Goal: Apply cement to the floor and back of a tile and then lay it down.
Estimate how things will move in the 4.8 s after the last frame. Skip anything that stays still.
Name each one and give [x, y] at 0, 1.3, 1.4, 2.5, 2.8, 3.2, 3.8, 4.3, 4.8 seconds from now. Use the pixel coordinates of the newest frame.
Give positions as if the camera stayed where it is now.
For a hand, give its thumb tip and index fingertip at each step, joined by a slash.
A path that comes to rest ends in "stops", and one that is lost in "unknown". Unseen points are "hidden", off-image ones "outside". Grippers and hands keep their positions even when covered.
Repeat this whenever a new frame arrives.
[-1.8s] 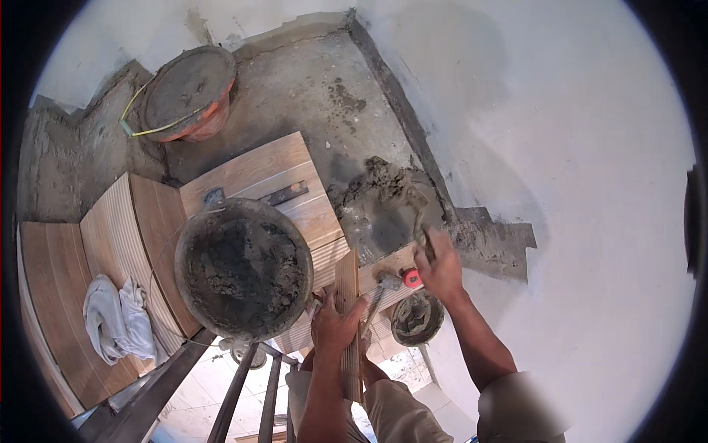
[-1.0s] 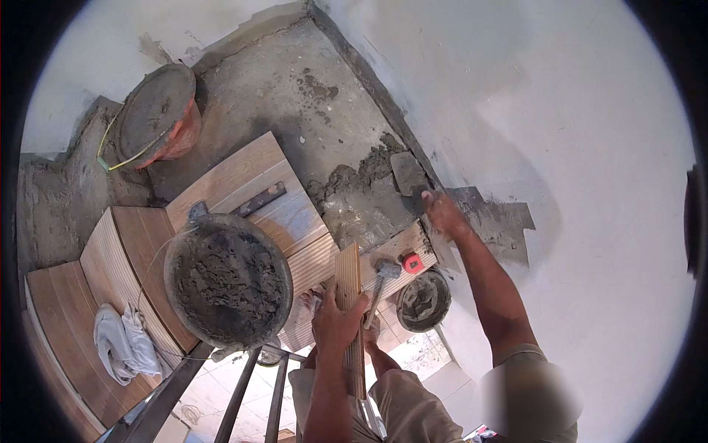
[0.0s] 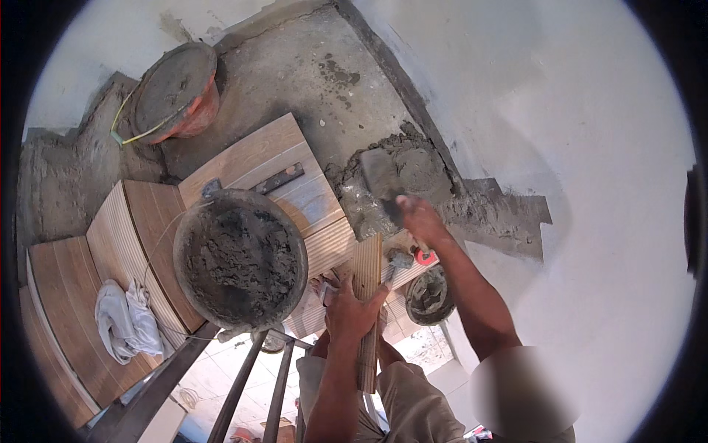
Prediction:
cement trowel with wooden handle: [385, 185] [273, 235] [269, 247] [275, 287] [253, 306] [246, 271] [254, 258] [254, 219] [247, 263]
wood-look tile with grooved edge: [367, 310] [363, 318] [360, 320] [364, 338] [356, 346] [360, 339] [361, 314] [355, 306] [367, 318]
left hand: [385, 289]/[348, 277] [370, 278]/[319, 273] [367, 278]/[318, 272] [367, 281]/[342, 269] [367, 286]/[330, 268] [363, 281]/[315, 263] [367, 273]/[315, 262] [363, 275]/[321, 271] [368, 279]/[338, 271]
right hand: [400, 202]/[402, 209] [301, 258]/[316, 240] [290, 275]/[301, 258] [277, 304]/[295, 301] [261, 310]/[279, 314] [260, 250]/[259, 279] [256, 259]/[288, 266] [281, 239]/[287, 236] [285, 271]/[289, 267]

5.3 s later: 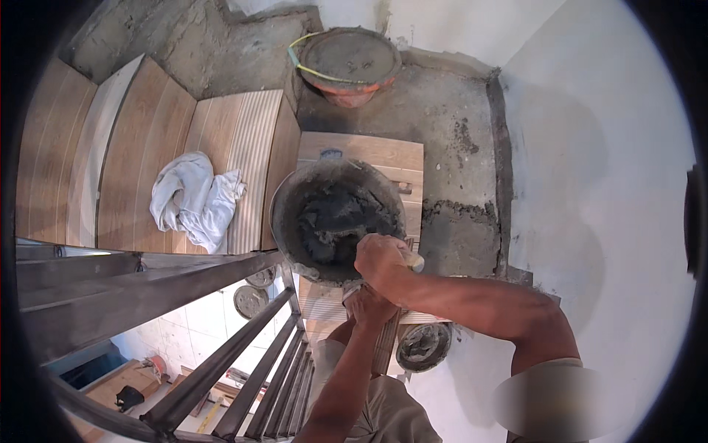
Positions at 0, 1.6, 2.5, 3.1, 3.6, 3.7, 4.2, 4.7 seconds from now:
cement trowel with wooden handle: [354, 236] [337, 241] [379, 227] [336, 260] [352, 239] [345, 240] [493, 217] [487, 233]
wood-look tile with grooved edge: [387, 330] [384, 335] [383, 324] [389, 322] [399, 329] [379, 331] [401, 310] [413, 306]
left hand: [412, 297]/[380, 278] [402, 293]/[381, 279] [400, 297]/[372, 278] [407, 302]/[387, 282] [409, 306]/[393, 282] [404, 310]/[391, 287] [424, 300]/[396, 282] [435, 297]/[408, 277]
right hand: [376, 250]/[378, 244] [360, 269]/[358, 266] [401, 269]/[402, 266] [345, 286]/[354, 282] [364, 283]/[359, 277] [376, 288]/[368, 278] [482, 251]/[494, 242] [489, 250]/[491, 257]

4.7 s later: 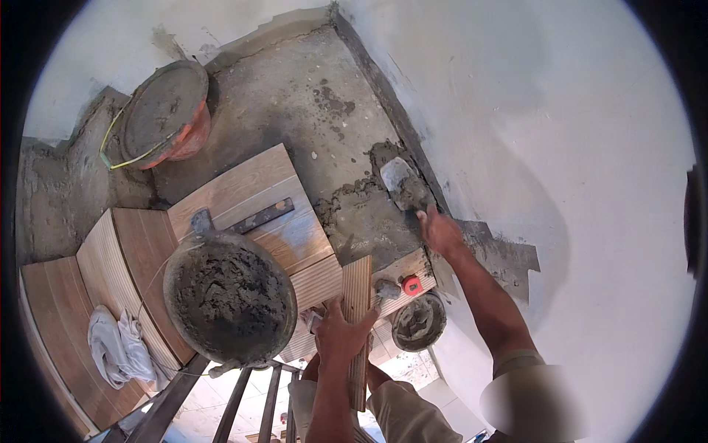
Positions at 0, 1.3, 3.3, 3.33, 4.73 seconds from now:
cement trowel with wooden handle: [410, 193] [394, 229] [243, 296] [245, 298] [255, 317]
wood-look tile with grooved edge: [357, 330] [348, 338] [331, 358] [330, 359] [346, 370]
left hand: [374, 312]/[338, 300] [370, 317]/[332, 304] [330, 331]/[305, 330] [330, 331]/[305, 328] [356, 337]/[315, 325]
right hand: [420, 212]/[429, 215] [412, 251]/[417, 252] [277, 302]/[277, 299] [277, 302]/[277, 299] [303, 358]/[296, 348]

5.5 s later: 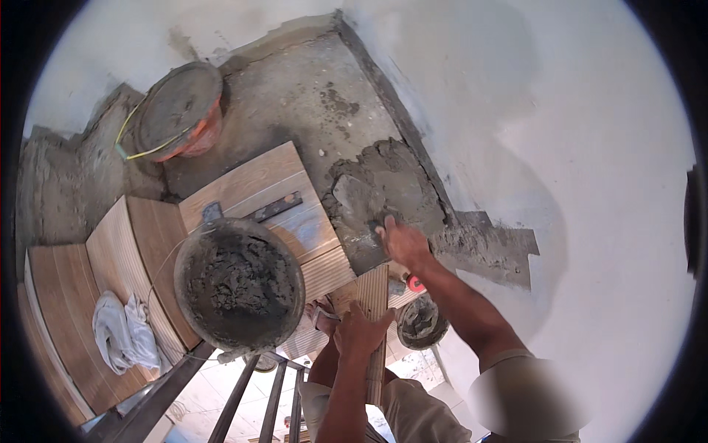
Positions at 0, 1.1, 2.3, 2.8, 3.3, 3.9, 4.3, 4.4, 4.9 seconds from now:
cement trowel with wooden handle: [367, 208] [435, 237] [430, 238] [428, 235] [422, 278] [408, 275] [416, 276] [411, 270] [405, 263]
wood-look tile with grooved edge: [371, 330] [375, 335] [370, 335] [373, 335] [370, 336] [366, 340] [359, 338] [360, 337] [344, 333]
left hand: [392, 313]/[352, 304] [399, 318]/[361, 302] [385, 322]/[355, 308] [393, 323]/[355, 308] [391, 326]/[358, 310] [384, 326]/[352, 312] [378, 324]/[346, 309] [378, 324]/[346, 308] [355, 312]/[331, 306]
right hand: [381, 228]/[394, 227] [444, 257]/[440, 269] [434, 260]/[425, 272] [430, 261]/[423, 270] [406, 300]/[414, 302] [397, 309]/[407, 300] [402, 316]/[413, 306] [398, 302]/[410, 293] [387, 274]/[384, 275]

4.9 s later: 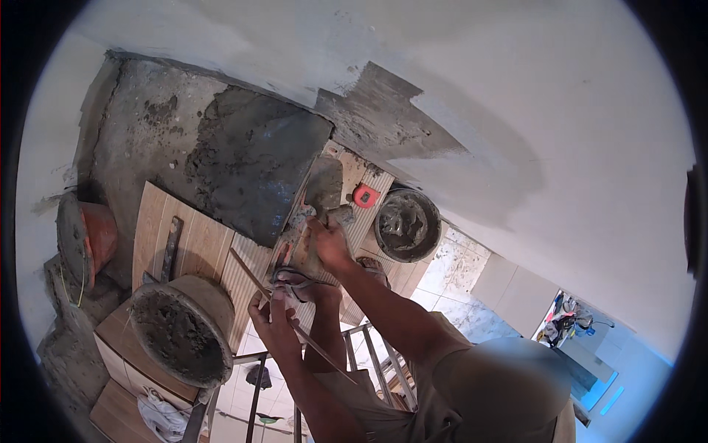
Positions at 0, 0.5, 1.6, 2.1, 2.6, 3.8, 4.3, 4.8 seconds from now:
cement trowel with wooden handle: [323, 194] [322, 167] [303, 222] [327, 134] [318, 152] [275, 223] [234, 201] [265, 220]
wood-look tile with grooved edge: [288, 316] [284, 315] [283, 311] [284, 307] [280, 307] [273, 317] stops
left hand: [277, 293]/[265, 294] [279, 293]/[266, 292] [278, 293]/[261, 292] [285, 291]/[265, 289] [284, 292]/[261, 291] [265, 297]/[251, 298] stops
right hand: [309, 218]/[309, 221] [297, 211]/[305, 213] [329, 243]/[333, 238] [348, 157]/[358, 153] [348, 173]/[357, 167] [302, 245]/[311, 235] [250, 213]/[259, 210] [290, 236]/[296, 233]

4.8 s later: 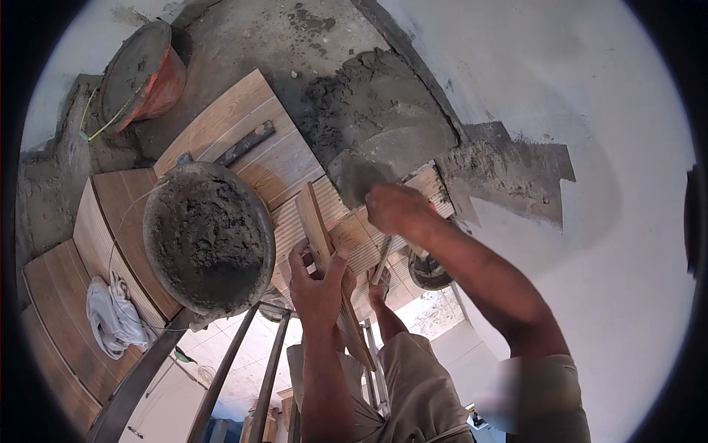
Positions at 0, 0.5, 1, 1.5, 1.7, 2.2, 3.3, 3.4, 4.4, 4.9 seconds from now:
cement trowel with wooden handle: [361, 183] [376, 215] [409, 149] [441, 134] [431, 123] [434, 146] [382, 175] [387, 171] [383, 125] [432, 130]
wood-look tile with grooved edge: [329, 272] [331, 273] [341, 273] [359, 280] [356, 277] [347, 278] [352, 280] [352, 280] [363, 281] [359, 277]
left hand: [343, 251]/[312, 243] [344, 253]/[313, 243] [360, 255]/[327, 243] [382, 265]/[339, 245] [378, 262]/[336, 243] [366, 266]/[328, 250] [376, 267]/[334, 248] [375, 267]/[333, 249] [384, 267]/[340, 251] [377, 261]/[340, 247]
right hand: [377, 210]/[380, 211] [390, 248]/[400, 245] [414, 181]/[426, 179] [449, 142]/[464, 162] [440, 130]/[459, 151] [448, 176]/[450, 178] [401, 198]/[408, 195] [408, 193]/[416, 190] [399, 147]/[402, 149] [442, 150]/[444, 150]

